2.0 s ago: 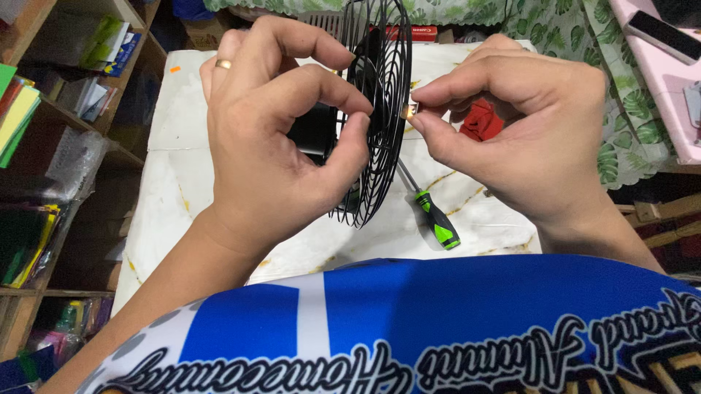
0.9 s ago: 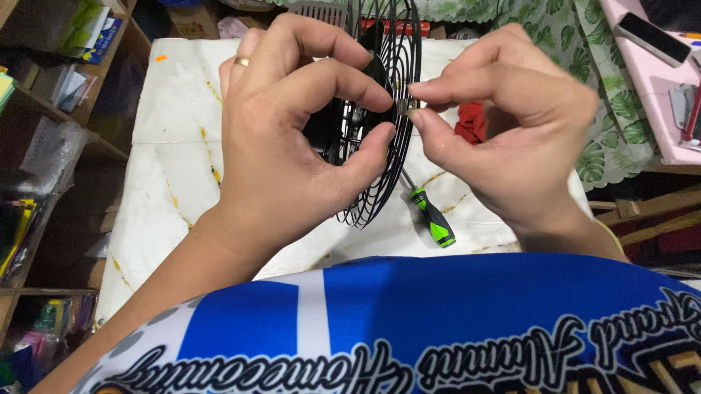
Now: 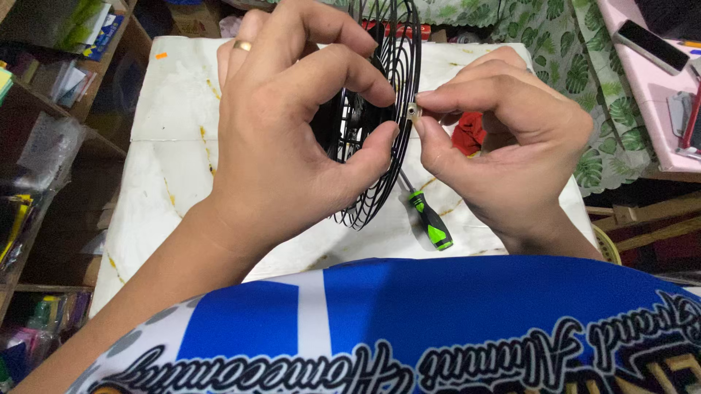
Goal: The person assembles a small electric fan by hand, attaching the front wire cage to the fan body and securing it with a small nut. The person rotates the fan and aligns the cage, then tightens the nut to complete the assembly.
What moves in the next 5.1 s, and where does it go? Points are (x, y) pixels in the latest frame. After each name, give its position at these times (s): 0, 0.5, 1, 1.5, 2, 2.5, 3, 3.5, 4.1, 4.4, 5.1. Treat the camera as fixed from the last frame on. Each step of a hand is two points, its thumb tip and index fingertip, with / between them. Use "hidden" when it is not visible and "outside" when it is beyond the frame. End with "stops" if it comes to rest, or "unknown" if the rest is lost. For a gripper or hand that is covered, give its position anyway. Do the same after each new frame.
small black fan with wire cage: (368, 115) (370, 116) (369, 115) (371, 116) (367, 111) (366, 113) (360, 118) (349, 125) (345, 118) (343, 111) (346, 112)
small brass metal clip: (413, 111) (414, 113) (412, 118) (414, 118) (410, 109) (400, 117) hidden hidden (375, 125) (368, 131) (377, 117)
left hand: (377, 133)/(369, 112) (401, 127)/(381, 114) (394, 124)/(388, 114) (400, 122)/(389, 101) (376, 122)/(373, 99) (380, 128)/(378, 98) (377, 153)/(360, 113) (394, 143)/(364, 114) (387, 148)/(358, 124) (377, 142)/(353, 132) (387, 168)/(365, 125)
right hand: (421, 116)/(430, 103) (420, 131)/(429, 104) (417, 140)/(426, 106) (412, 130)/(425, 107) (421, 117)/(427, 94) (419, 127)/(416, 113) (423, 124)/(402, 116) (393, 133)/(393, 120) (383, 135)/(385, 120) (377, 126)/(378, 112) (383, 121)/(400, 71)

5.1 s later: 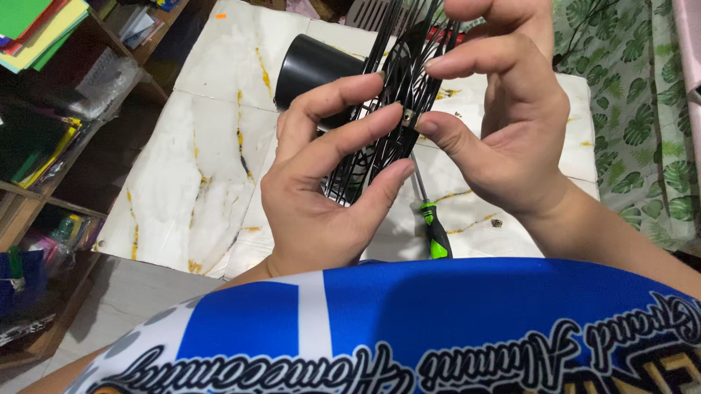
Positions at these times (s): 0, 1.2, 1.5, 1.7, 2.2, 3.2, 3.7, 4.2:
small black fan with wire cage: (378, 107) (393, 97) (399, 95) (398, 98) (398, 96) (396, 97) (394, 103) (399, 107)
small brass metal clip: (409, 118) (425, 106) (426, 112) (427, 122) (422, 131) hidden hidden (435, 127)
left hand: (408, 171)/(394, 123) (402, 163)/(409, 117) (419, 168)/(414, 121) (415, 170)/(414, 131) (401, 141)/(404, 111) (409, 127)/(408, 77) (413, 131)/(401, 83) (426, 142)/(418, 124)
right hand: (413, 123)/(442, 74) (433, 113)/(448, 101) (439, 125)/(478, 84) (436, 129)/(467, 93) (431, 141)/(460, 120) (431, 130)/(442, 129) (431, 143)/(450, 121) (441, 146)/(450, 139)

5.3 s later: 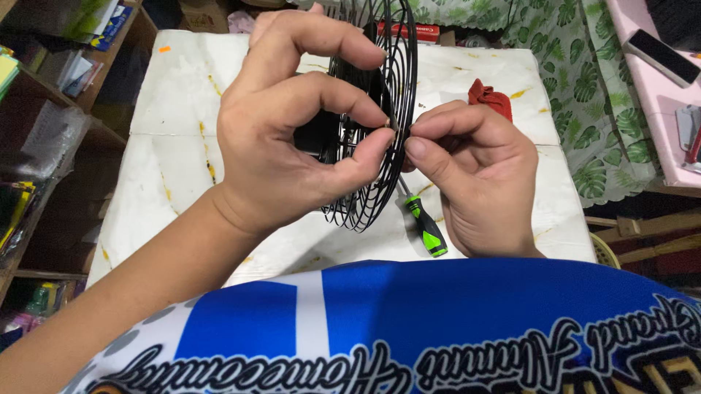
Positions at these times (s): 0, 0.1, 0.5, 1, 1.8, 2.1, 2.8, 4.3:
small black fan with wire cage: (367, 115) (367, 119) (367, 123) (365, 121) (361, 121) (360, 122) (364, 108) (361, 143)
small brass metal clip: (391, 125) (394, 128) (395, 126) (397, 123) (401, 120) (400, 125) (394, 134) (405, 85)
left hand: (385, 136)/(363, 121) (388, 136)/(367, 120) (393, 137)/(369, 122) (387, 137)/(376, 120) (393, 135)/(385, 118) (388, 142)/(381, 122) (388, 145)/(379, 141) (381, 96)/(368, 64)
right hand: (414, 147)/(424, 130) (416, 146)/(425, 135) (423, 135)/(433, 128) (419, 136)/(428, 116) (409, 138)/(419, 113) (410, 142)/(421, 131) (409, 148)/(426, 115) (414, 116)/(433, 81)

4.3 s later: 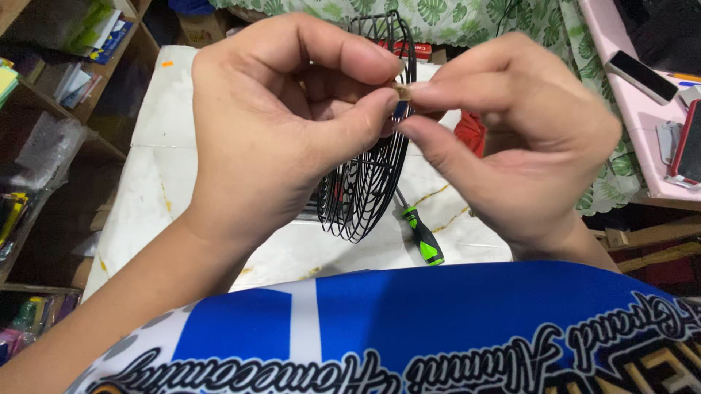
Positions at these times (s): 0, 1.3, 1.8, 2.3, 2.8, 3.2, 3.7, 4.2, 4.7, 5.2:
small black fan with wire cage: (361, 148) (366, 130) (365, 131) (364, 122) (372, 117) (367, 120) (366, 121) (354, 134) (351, 128) (343, 126)
small brass metal clip: (402, 93) (417, 139) (408, 138) (413, 135) (409, 126) (408, 129) (401, 136) (394, 142) (386, 134) (378, 127)
left hand: (380, 104)/(368, 74) (378, 145)/(372, 124) (387, 151)/(379, 128) (379, 144)/(370, 105) (387, 143)/(382, 114) (383, 137)/(367, 115) (394, 135)/(379, 111) (375, 166)/(366, 133) (381, 155)/(365, 120) (369, 141)/(364, 119)
right hand: (411, 122)/(429, 89) (426, 153)/(435, 136) (417, 149)/(424, 126) (416, 146)/(427, 131) (409, 137)/(421, 120) (410, 136)/(418, 115) (435, 147)/(415, 121) (436, 151)/(409, 137) (420, 131)/(402, 117) (414, 133)/(389, 122)

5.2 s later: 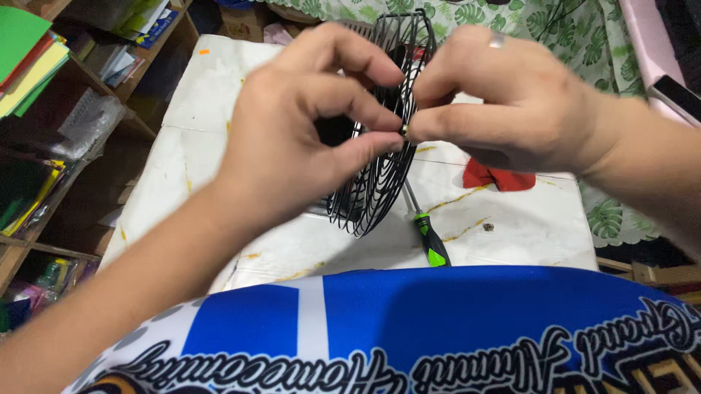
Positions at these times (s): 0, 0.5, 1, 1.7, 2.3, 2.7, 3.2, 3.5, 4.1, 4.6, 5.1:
small black fan with wire cage: (370, 127) (374, 115) (348, 122) (357, 113) (364, 122) (371, 122) (369, 118) (367, 119) (361, 83) (350, 94) (377, 126)
small brass metal clip: (404, 130) (402, 131) (343, 100) (331, 105) (326, 124) (334, 126) (328, 124) (329, 122) hidden hidden (335, 129)
left hand: (394, 143)/(391, 121) (406, 163)/(385, 139) (341, 129)/(331, 98) (335, 122)/(319, 100) (329, 143)/(315, 123) (334, 145)/(319, 116) (333, 143)/(315, 114) (332, 141)/(317, 120) (303, 42)/(289, 28) (285, 42)/(279, 31) (342, 148)/(324, 125)
right hand: (440, 139)/(416, 126) (404, 128)/(412, 105) (356, 105)/(375, 99) (501, 15)/(489, 9) (455, 115)/(443, 77) (462, 121)/(446, 79) (435, 137)/(488, 87) (420, 140)/(501, 82) (424, 74)/(438, 35) (405, 64)/(434, 21) (399, 152)/(488, 73)

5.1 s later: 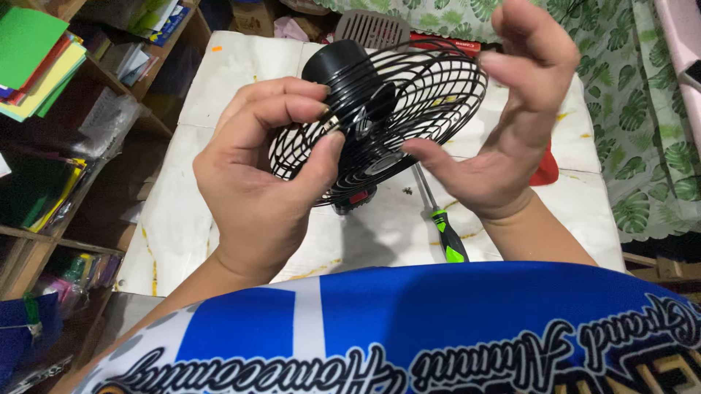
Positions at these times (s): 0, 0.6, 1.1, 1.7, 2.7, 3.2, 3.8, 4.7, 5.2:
small black fan with wire cage: (372, 118) (378, 115) (379, 116) (379, 114) (362, 118) (356, 120) (354, 117) (352, 119) (358, 113)
small brass metal clip: (331, 123) (343, 116) (349, 115) (351, 107) (320, 184) (312, 201) (313, 198) (253, 197) hidden
left hand: (338, 141)/(319, 119) (344, 136)/(329, 118) (348, 133)/(329, 110) (357, 122)/(336, 100) (294, 211)/(296, 196) (301, 205)/(309, 204) (302, 202)/(308, 202) (268, 205)/(250, 192) (286, 165)/(260, 158)
right hand: (397, 145)/(486, 61) (396, 118)/(438, 68) (420, 82)/(443, 73) (431, 70)/(453, 75) (432, 86)/(446, 85) (404, 75)/(424, 74) (407, 73)/(427, 70) (407, 94)/(427, 81) (421, 123)/(492, 43)

